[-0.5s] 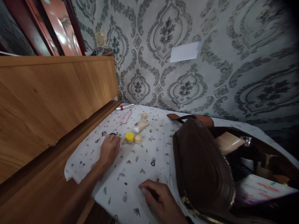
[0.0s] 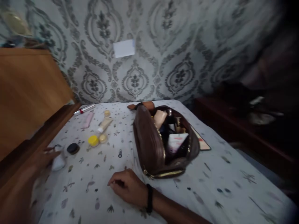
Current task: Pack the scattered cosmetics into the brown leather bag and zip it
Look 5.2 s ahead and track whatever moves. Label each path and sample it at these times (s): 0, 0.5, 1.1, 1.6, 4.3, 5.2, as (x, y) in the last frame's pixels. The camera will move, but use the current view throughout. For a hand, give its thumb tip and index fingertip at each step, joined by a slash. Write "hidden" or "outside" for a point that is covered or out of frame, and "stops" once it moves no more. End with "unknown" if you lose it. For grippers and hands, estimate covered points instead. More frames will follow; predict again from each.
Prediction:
white bottle with silver cap: (75, 151) (90, 146) (116, 149) (115, 149) (175, 154) (175, 150)
right hand: (112, 187)/(107, 189) (113, 173)/(111, 159) (120, 159)/(121, 155) (121, 156)/(119, 157) (115, 169)/(115, 170) (118, 171)/(118, 170)

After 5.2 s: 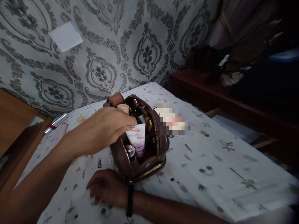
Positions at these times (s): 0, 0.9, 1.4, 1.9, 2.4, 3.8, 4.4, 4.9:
white and purple face wash tube: (137, 139) (136, 143) (138, 148) (139, 147) (146, 142) (143, 139) stops
peach foundation tube: (123, 110) (123, 110) (123, 110) (123, 110) (123, 110) (123, 110) (120, 117) (122, 120)
left hand: (131, 124)/(130, 134) (124, 126)/(124, 133) (127, 135)/(123, 140) (129, 134)/(125, 139) (144, 126)/(141, 135) (92, 149)/(94, 152) (123, 107)/(121, 106) (127, 119)/(128, 114)
right hand: (89, 192)/(88, 191) (90, 191)/(89, 189) (90, 191)/(88, 191) (88, 191)/(88, 191) (89, 190)/(89, 190) (86, 195)/(88, 191) (84, 196)/(88, 192) (90, 194)/(88, 193)

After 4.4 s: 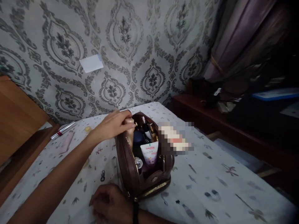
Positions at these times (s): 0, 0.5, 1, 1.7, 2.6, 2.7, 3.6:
left hand: (135, 123)/(132, 121) (139, 133)/(138, 129) (139, 134)/(140, 124) (79, 132)/(83, 131) (82, 149)/(80, 148) (78, 148)/(78, 147) (59, 143)/(62, 146)
right hand: (88, 209)/(91, 206) (93, 208)/(91, 206) (91, 207)/(91, 205) (84, 204)/(90, 205) stops

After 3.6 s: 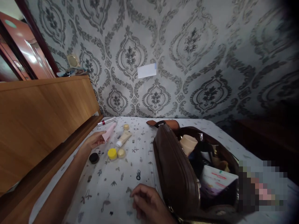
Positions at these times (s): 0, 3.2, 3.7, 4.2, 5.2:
pink tube: (108, 133) (188, 131) (183, 135) (180, 139) hidden
peach foundation tube: (188, 144) (187, 155) (190, 154) stops
left hand: (108, 131)/(108, 134) (181, 151)/(197, 146) (183, 151)/(201, 145) (186, 154)/(196, 142) (183, 153)/(191, 149)
right hand: (133, 194)/(131, 198) (189, 137)/(187, 135) unknown

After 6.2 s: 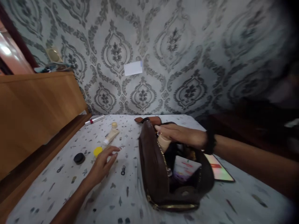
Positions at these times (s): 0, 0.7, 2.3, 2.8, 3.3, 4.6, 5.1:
cream tube with white cap: (111, 136) (113, 133) hidden hidden hidden (154, 128) (154, 128)
left hand: (117, 153)/(120, 152) (115, 137)/(112, 133) (159, 120)/(160, 119) unknown
right hand: (153, 127)/(150, 137) (161, 131)/(154, 134) (169, 140)/(164, 139) (170, 140)/(163, 138) (190, 126)/(179, 129) unknown

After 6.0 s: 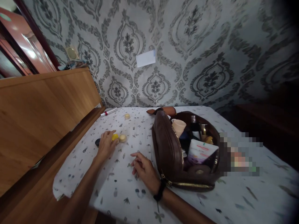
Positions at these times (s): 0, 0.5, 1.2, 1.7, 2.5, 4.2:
small jar with yellow lid: (114, 138) (116, 139) (131, 153) (136, 120) (180, 115) (176, 120)
left hand: (117, 138)/(116, 132) (116, 138)/(117, 134) (132, 155)/(134, 148) (144, 120)/(139, 113) (188, 117)/(188, 112) (178, 124)/(177, 118)
right hand: (132, 161)/(130, 158) (133, 158)/(131, 154) (132, 159)/(135, 152) (132, 159)/(134, 154) (133, 155)/(134, 157) (131, 156)/(133, 160)

